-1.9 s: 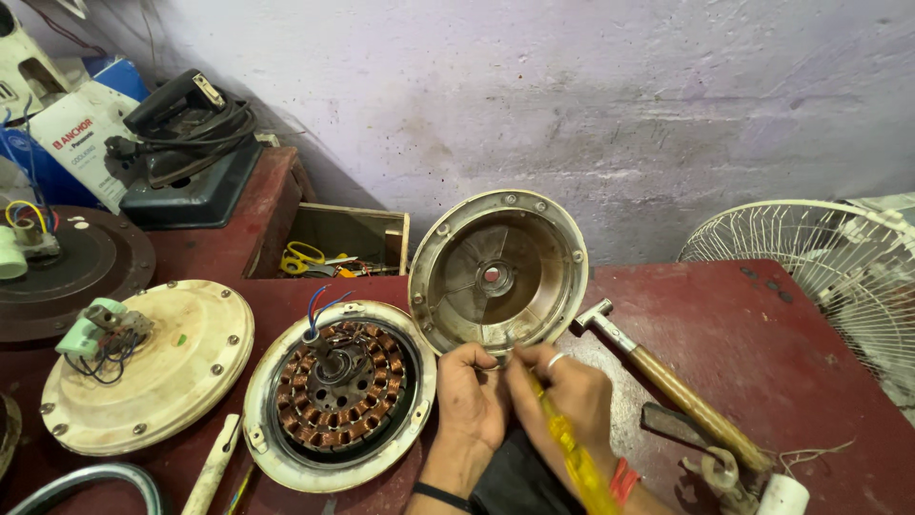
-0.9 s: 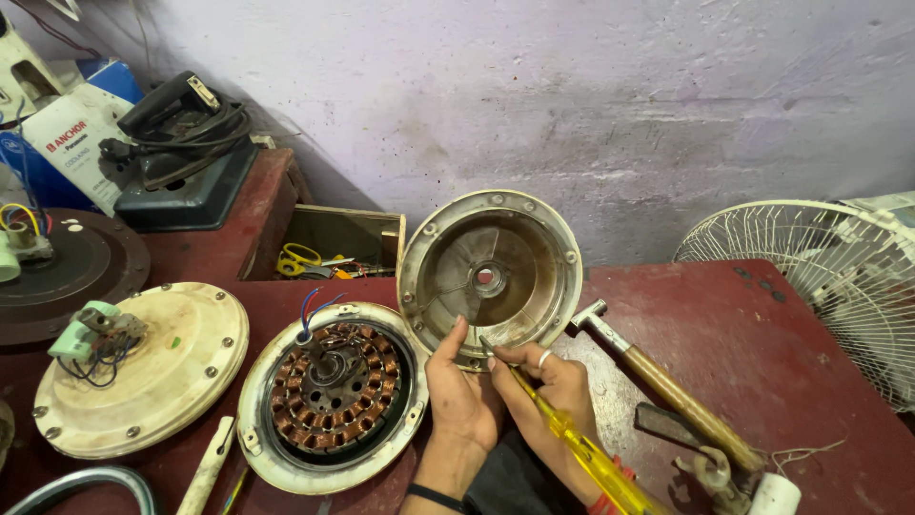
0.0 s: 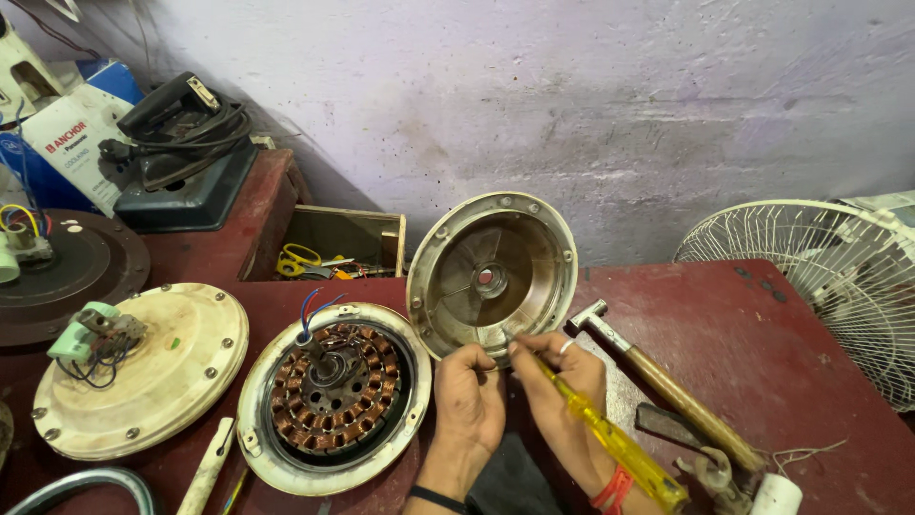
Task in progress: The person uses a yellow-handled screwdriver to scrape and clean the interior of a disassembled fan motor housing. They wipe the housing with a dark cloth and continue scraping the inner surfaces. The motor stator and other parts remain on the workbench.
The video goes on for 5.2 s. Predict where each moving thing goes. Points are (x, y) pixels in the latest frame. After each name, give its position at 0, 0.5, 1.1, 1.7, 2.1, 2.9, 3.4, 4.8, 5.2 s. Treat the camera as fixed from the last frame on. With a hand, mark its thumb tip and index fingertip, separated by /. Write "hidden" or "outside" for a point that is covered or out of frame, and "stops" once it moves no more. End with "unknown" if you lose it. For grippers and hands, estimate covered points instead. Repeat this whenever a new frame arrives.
round metal fan motor housing cover: (492, 278) (500, 278) (501, 275) (499, 278) (506, 276) (512, 285) stops
large yellow-handled screwdriver: (596, 425) (593, 431) (607, 411) (603, 417) (603, 414) (613, 422) (624, 418) (626, 416) (619, 411)
left hand: (489, 354)/(480, 354) (493, 351)/(484, 350) (490, 353)/(482, 338) (491, 353)/(484, 332) (492, 352)/(480, 322) (472, 316)/(481, 302) (476, 316)/(481, 300) (486, 326)/(481, 306) (484, 324)/(478, 304)
right hand: (516, 349)/(513, 342) (514, 352)/(511, 345) (529, 334)/(525, 328) (525, 343)/(522, 336) (531, 339)/(529, 330) (531, 352)/(533, 347) stops

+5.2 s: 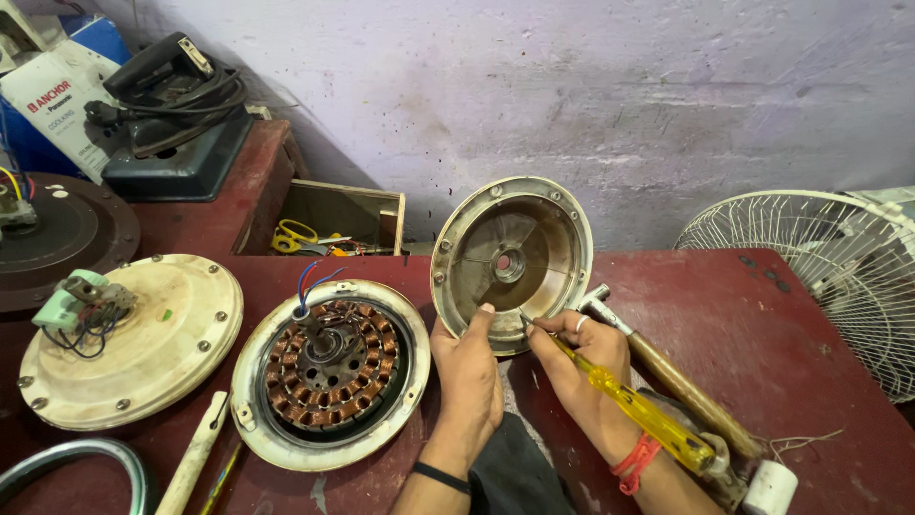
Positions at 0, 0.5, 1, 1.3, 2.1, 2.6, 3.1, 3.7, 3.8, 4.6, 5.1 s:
large yellow-handled screwdriver: (620, 395) (621, 397) (603, 408) (600, 412) (610, 401) (612, 391) (614, 391) (504, 465) (515, 464) (622, 405) (617, 389)
right hand: (537, 333)/(536, 331) (534, 333)/(533, 331) (525, 341)/(527, 336) (522, 342)/(526, 335) (530, 336)/(532, 334) (532, 328)/(529, 324) (534, 329)/(533, 328) (471, 422)/(471, 411) (471, 412)/(477, 404) (539, 333)/(539, 329) (535, 329)/(534, 330)

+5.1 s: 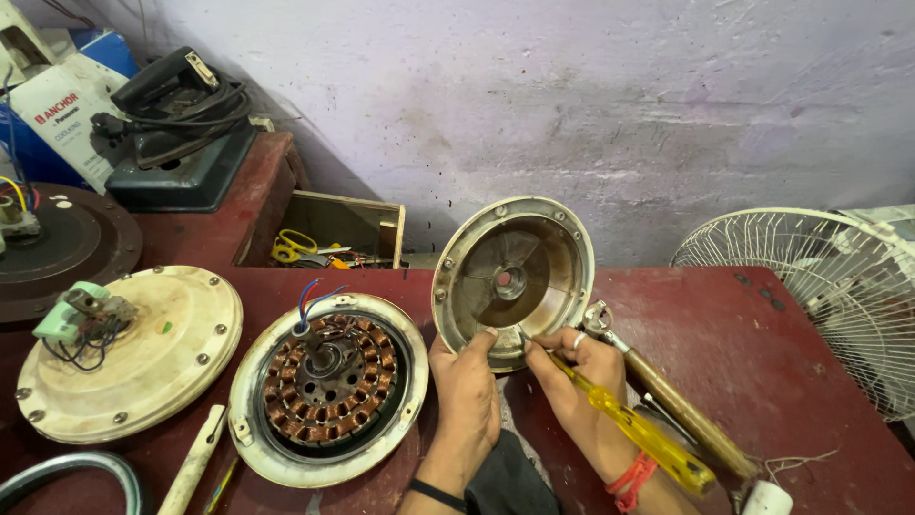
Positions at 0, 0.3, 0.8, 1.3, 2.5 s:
large yellow-handled screwdriver: (618, 411) (617, 407) (626, 405) (624, 403) (693, 383)
right hand: (535, 348)/(534, 349) (532, 346)/(529, 344) (534, 342)/(531, 344) (535, 343)/(532, 343) (610, 296)/(610, 297)

